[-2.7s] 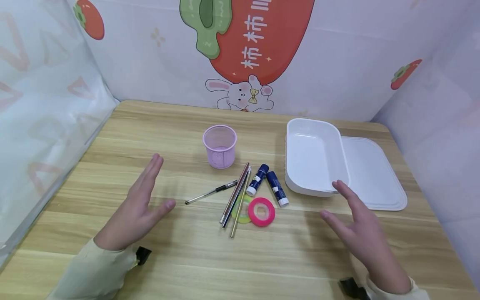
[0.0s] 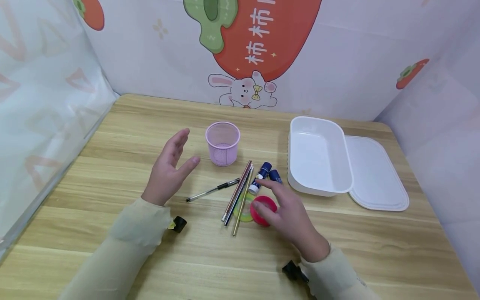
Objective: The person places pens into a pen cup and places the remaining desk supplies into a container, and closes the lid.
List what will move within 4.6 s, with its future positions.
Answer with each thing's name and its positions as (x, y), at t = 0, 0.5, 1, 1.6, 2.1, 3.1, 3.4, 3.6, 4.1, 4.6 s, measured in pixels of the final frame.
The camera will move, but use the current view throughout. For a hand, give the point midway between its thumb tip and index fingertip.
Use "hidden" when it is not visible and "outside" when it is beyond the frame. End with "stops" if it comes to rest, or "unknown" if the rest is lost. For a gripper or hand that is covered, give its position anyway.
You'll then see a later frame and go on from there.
left hand: (192, 143) (201, 136) (207, 131) (213, 128) (217, 132) stops
right hand: (254, 193) (249, 191) (243, 189) (235, 190) (234, 186) (234, 176) (229, 176) (228, 178) (227, 180) (226, 183)

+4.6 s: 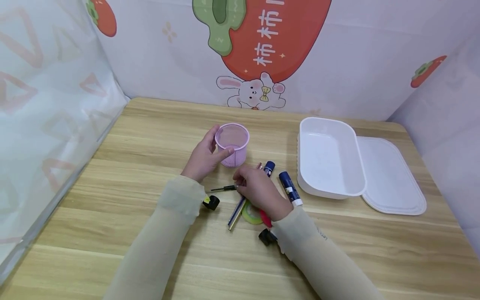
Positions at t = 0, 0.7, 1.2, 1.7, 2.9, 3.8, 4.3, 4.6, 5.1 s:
black gel pen: (222, 189) (224, 182) (234, 173) (243, 170) (245, 154) (254, 145) (250, 148) (246, 149) (242, 149)
right hand: (235, 185) (238, 180) (250, 163) (256, 159) (269, 140) (278, 136) (268, 143) (264, 146) (257, 150)

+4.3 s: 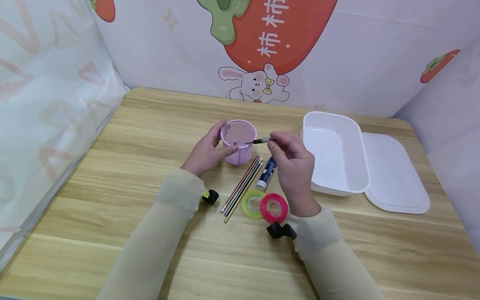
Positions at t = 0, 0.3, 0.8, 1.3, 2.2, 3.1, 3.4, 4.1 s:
black gel pen: (252, 142) (248, 143) (244, 142) stops
right hand: (272, 137) (267, 140) (260, 144) (257, 144) (256, 143) (257, 153) (252, 158) (241, 169)

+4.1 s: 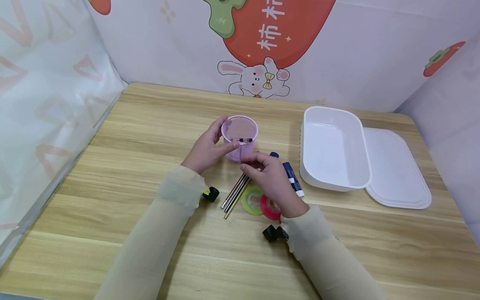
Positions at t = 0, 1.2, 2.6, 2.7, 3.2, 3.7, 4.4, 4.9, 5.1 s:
right hand: (241, 165) (235, 174) (231, 185) (231, 186) (230, 189) (227, 187) (227, 179) (230, 178) (234, 180)

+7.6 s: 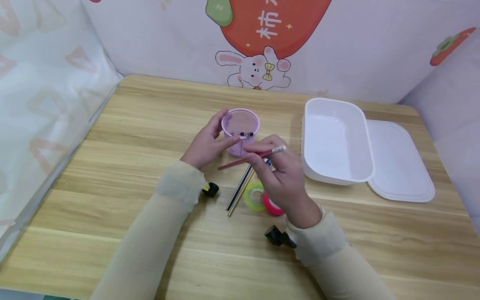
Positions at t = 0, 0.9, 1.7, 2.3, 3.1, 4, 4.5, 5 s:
red pencil with eraser: (252, 157) (255, 153) (265, 144) (277, 134) (257, 136) (272, 129) (263, 130) (258, 130)
right hand: (245, 153) (271, 132) (279, 133) (281, 129) (257, 136) (274, 127) (267, 130) (262, 132)

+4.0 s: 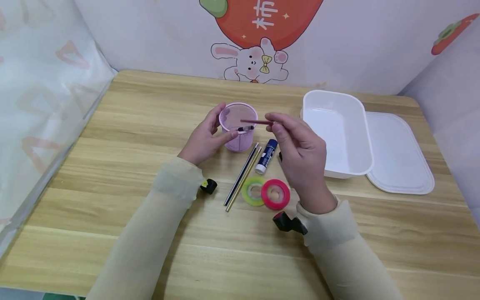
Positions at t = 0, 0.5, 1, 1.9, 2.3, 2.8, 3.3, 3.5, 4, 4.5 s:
red pencil with eraser: (269, 122) (260, 124) (254, 124) (253, 130) (254, 130) (250, 131) stops
right hand: (271, 120) (263, 123) (258, 126) (255, 130) (259, 129) (258, 128) (265, 122) (268, 121) (264, 127) (259, 133)

